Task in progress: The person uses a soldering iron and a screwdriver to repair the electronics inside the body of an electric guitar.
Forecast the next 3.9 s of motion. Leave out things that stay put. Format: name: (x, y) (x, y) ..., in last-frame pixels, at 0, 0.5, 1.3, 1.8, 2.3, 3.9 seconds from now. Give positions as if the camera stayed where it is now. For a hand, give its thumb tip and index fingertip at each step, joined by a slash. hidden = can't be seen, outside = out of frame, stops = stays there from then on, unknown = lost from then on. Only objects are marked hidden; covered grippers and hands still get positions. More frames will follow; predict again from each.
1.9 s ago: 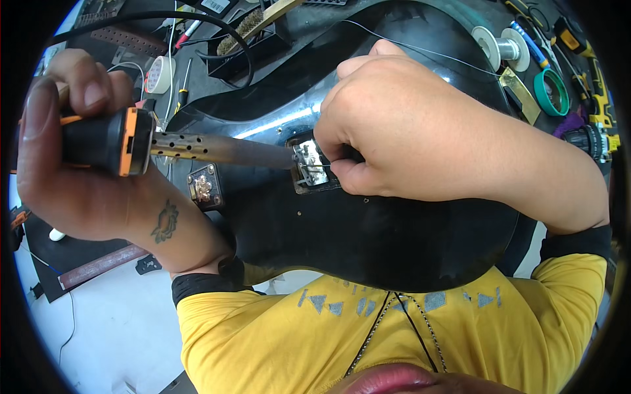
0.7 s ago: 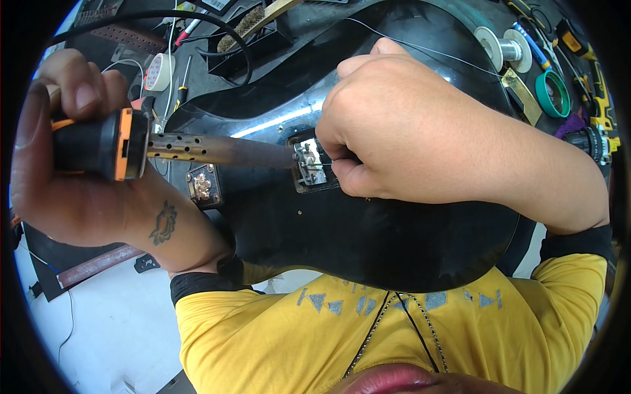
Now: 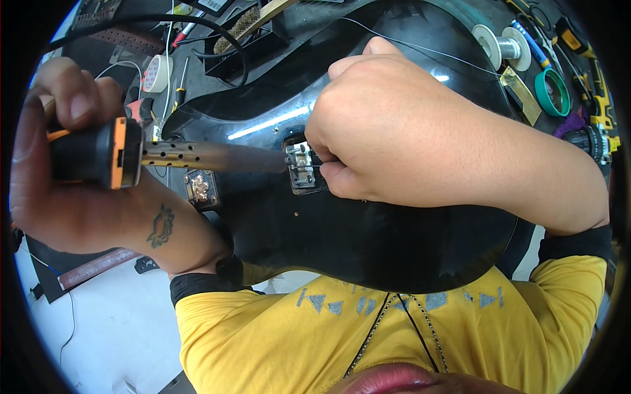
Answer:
orange and black soldering iron: (138, 154) (142, 154) (157, 152) stops

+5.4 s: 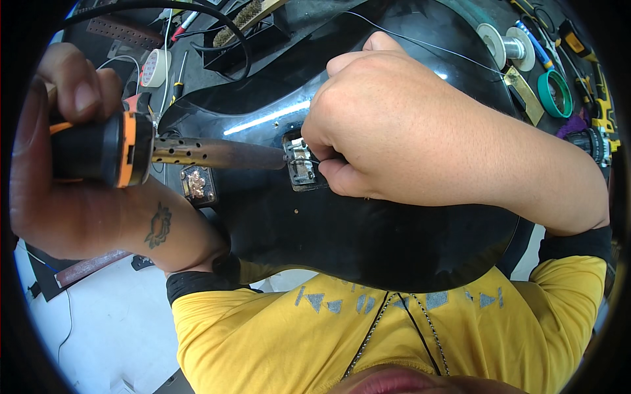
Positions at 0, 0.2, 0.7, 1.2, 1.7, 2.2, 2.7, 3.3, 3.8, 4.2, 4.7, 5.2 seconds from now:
orange and black soldering iron: (149, 150) (147, 148) (118, 156) (119, 156) (120, 157) (119, 155) (109, 154) (79, 147) (82, 144) (64, 166) hidden (44, 190)

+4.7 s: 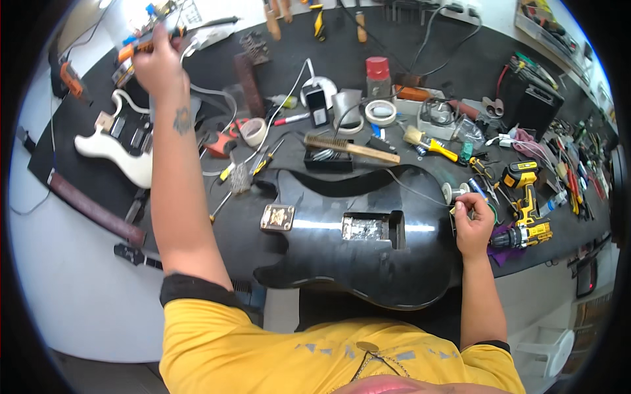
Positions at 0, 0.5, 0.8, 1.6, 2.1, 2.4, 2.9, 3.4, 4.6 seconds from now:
orange and black soldering iron: (177, 33) (151, 113) (182, 130) (138, 156) (124, 138) (145, 126) (166, 137) (143, 134) (261, 153)
yellow and black screwdriver: (266, 159) (266, 159) (266, 159) (266, 159) (266, 159) (266, 159) (263, 169) hidden (377, 187)
black-handled screwdriver with yellow ends: (216, 212) (216, 212) (216, 212) (210, 202) (226, 219) (235, 229) (250, 208) (250, 208) hidden
left hand: (161, 28)/(164, 35) (147, 109)/(150, 108) (173, 131)/(176, 129) (129, 165)/(132, 156) (114, 157)/(122, 144) (130, 144)/(136, 136) (152, 150)/(160, 145) (136, 148)/(145, 143) (242, 115)/(260, 124)
right hand: (461, 203)/(461, 201) (463, 206)/(462, 203) (361, 262)/(358, 254) (228, 209)/(220, 193) (238, 235)/(233, 228) (252, 231)/(258, 216) (273, 163)/(265, 162) (362, 82)/(365, 80) (371, 168)/(372, 179)

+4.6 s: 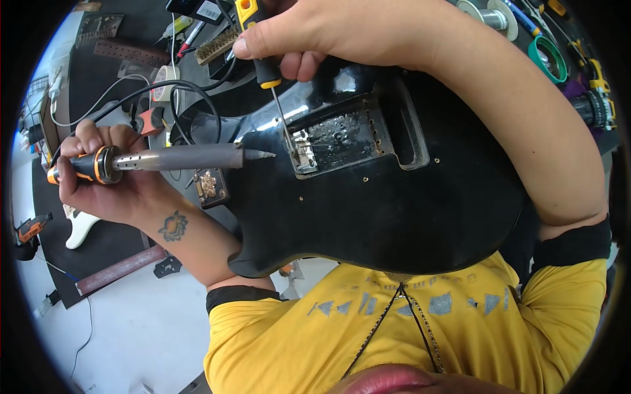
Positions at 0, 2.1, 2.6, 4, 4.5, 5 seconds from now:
orange and black soldering iron: (113, 164) (147, 167) stops
left hand: (61, 171)/(78, 154) (34, 179)/(59, 140) (36, 166)/(57, 156) (33, 178)/(60, 135) (48, 164)/(46, 135) (44, 162)/(48, 134)
right hand: (239, 44)/(275, 55) (247, 51)/(299, 65) (274, 64)/(296, 40) (291, 50)/(260, 46) (289, 55)/(263, 51) (285, 61)/(267, 64)

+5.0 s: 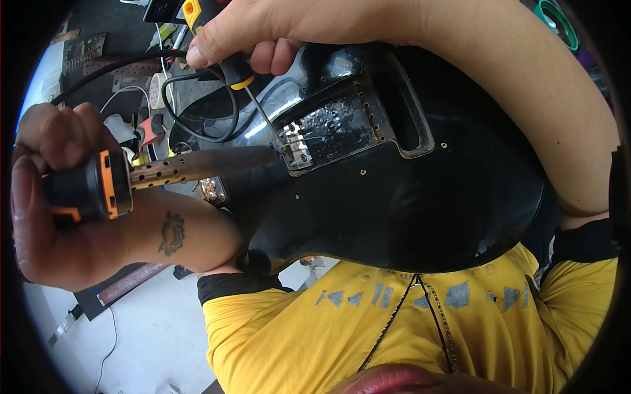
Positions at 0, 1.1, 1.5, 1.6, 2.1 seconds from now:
right hand: (254, 49)/(239, 56) (254, 48)/(212, 52) (261, 53)/(221, 56) (254, 45)/(214, 46) (259, 51)/(218, 55)

